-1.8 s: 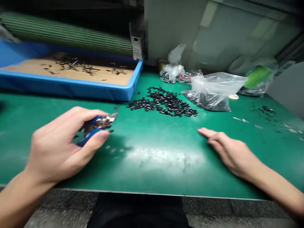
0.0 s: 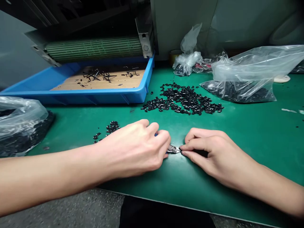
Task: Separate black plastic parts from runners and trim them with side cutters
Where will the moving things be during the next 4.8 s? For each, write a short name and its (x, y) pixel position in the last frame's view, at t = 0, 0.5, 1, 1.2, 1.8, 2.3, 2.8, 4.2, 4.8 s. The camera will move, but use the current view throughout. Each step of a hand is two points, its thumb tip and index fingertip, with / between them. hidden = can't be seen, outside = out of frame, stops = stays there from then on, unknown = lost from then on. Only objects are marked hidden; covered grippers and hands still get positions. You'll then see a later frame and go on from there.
blue-handled side cutters: (170, 149) (111, 142) (139, 156) (142, 150) (137, 135) (152, 142) (155, 138) (146, 146) (162, 150)
small black plastic part: (181, 150) (132, 138) hidden hidden hidden hidden hidden hidden hidden
small black plastic part: hidden hidden (157, 117) (161, 131) (166, 135) stops
small black plastic part: hidden hidden hidden hidden hidden hidden hidden (180, 137) (175, 146)
left hand: (165, 152)/(159, 146) (109, 154)/(109, 140) (136, 165)/(131, 156) (141, 159)/(137, 149) (137, 145)/(135, 127) (153, 150)/(149, 135) (155, 145)/(150, 130) (146, 153)/(144, 135) (162, 159)/(157, 143)
right hand: (186, 150)/(183, 157) (136, 143)/(139, 143) (159, 118)/(162, 120) (165, 131)/(164, 133) (173, 137)/(169, 138) (173, 138)/(169, 139) (172, 137)/(171, 141) (185, 136)/(180, 141) (181, 144)/(178, 149)

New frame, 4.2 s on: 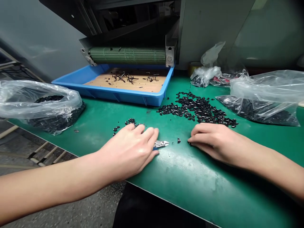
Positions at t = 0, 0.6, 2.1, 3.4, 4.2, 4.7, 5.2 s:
blue-handled side cutters: (158, 145) (172, 152) (171, 151) (181, 151) (155, 142) (177, 158) (188, 155)
small black plastic part: (190, 143) (185, 150) (186, 147) stops
left hand: (158, 151)/(157, 135) (172, 160)/(168, 145) (170, 159)/(164, 146) (178, 156)/(182, 136) (154, 147)/(153, 137) (175, 166)/(173, 149) (188, 162)/(183, 148)
right hand: (196, 143)/(190, 147) (191, 150)/(187, 154) (197, 151)/(195, 155) (198, 153)/(196, 159) (193, 124)/(189, 121) (205, 160)/(205, 160) (205, 159)/(203, 162)

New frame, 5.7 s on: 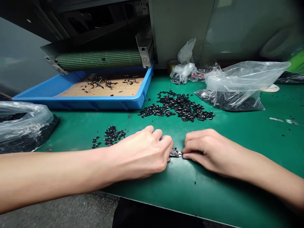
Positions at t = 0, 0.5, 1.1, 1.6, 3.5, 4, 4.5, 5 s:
blue-handled side cutters: (173, 153) (156, 157) (173, 154) (178, 151) hidden hidden (123, 160) (153, 149)
left hand: (167, 156)/(163, 149) (153, 164)/(152, 152) (173, 162)/(169, 146) (178, 159)/(174, 143) unknown
right hand: (185, 156)/(188, 161) (187, 123)/(183, 122) (194, 153)/(194, 153) (193, 151)/(193, 155) (178, 204)/(173, 159) (216, 128)/(214, 114) (176, 118)/(181, 118) (175, 135)/(173, 134)

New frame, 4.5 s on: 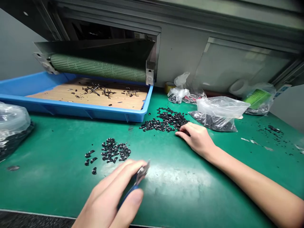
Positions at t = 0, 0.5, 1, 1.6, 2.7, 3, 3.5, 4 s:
blue-handled side cutters: (140, 177) (161, 165) (169, 166) (177, 165) (178, 162) (184, 165) (170, 163) (164, 158)
left hand: (132, 188)/(143, 166) (160, 175)/(160, 161) (170, 173)/(165, 161) (179, 171)/(173, 158) (177, 166)/(172, 159) (178, 167)/(172, 161) (168, 170)/(160, 165) (165, 164)/(161, 153)
right hand: (177, 134)/(181, 135) (180, 150)/(177, 149) (191, 169)/(189, 170) (192, 165)/(189, 165) (195, 161)/(192, 168) (184, 151)/(180, 147) (187, 152)/(187, 152) (192, 161)/(186, 160)

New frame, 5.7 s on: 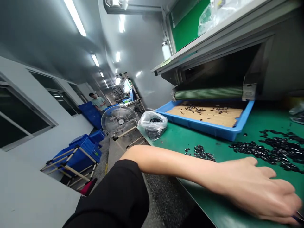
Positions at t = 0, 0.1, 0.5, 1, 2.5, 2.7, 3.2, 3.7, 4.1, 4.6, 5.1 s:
blue-handled side cutters: (299, 217) (298, 214) (294, 206) outside (212, 117) (213, 117) (223, 126) (248, 148) (257, 162) (255, 166) (255, 179)
left hand: outside/(286, 200) outside/(275, 209) outside/(285, 198) (297, 203)/(293, 187) (213, 126)/(212, 114) (213, 126)/(213, 116) (219, 133)/(221, 126) (240, 157)/(245, 147) (247, 168)/(251, 159) (246, 172)/(249, 161) (247, 181)/(248, 172)

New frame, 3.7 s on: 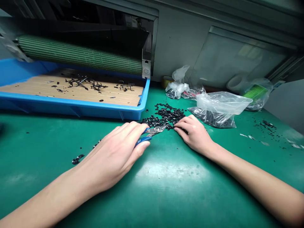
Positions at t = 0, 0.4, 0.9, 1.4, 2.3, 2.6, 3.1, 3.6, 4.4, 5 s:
blue-handled side cutters: (151, 132) (158, 142) (156, 146) (158, 158) (163, 162) (164, 161) (168, 161) (155, 157) (158, 153) (161, 155)
left hand: (147, 146)/(149, 132) (153, 154)/(154, 141) (152, 157)/(152, 143) (154, 165)/(153, 154) (160, 169)/(158, 155) (162, 168)/(161, 151) (166, 169)/(159, 155) (152, 166)/(146, 155) (157, 162)/(150, 153) (160, 165)/(153, 154)
right hand: (177, 130)/(175, 128) (177, 131)/(175, 130) (175, 152)/(174, 151) (178, 162)/(173, 160) (181, 161)/(178, 164) (182, 161)/(177, 162) (173, 154)/(169, 152) (175, 151)/(172, 152) (182, 153)/(175, 155) (180, 155)/(176, 158)

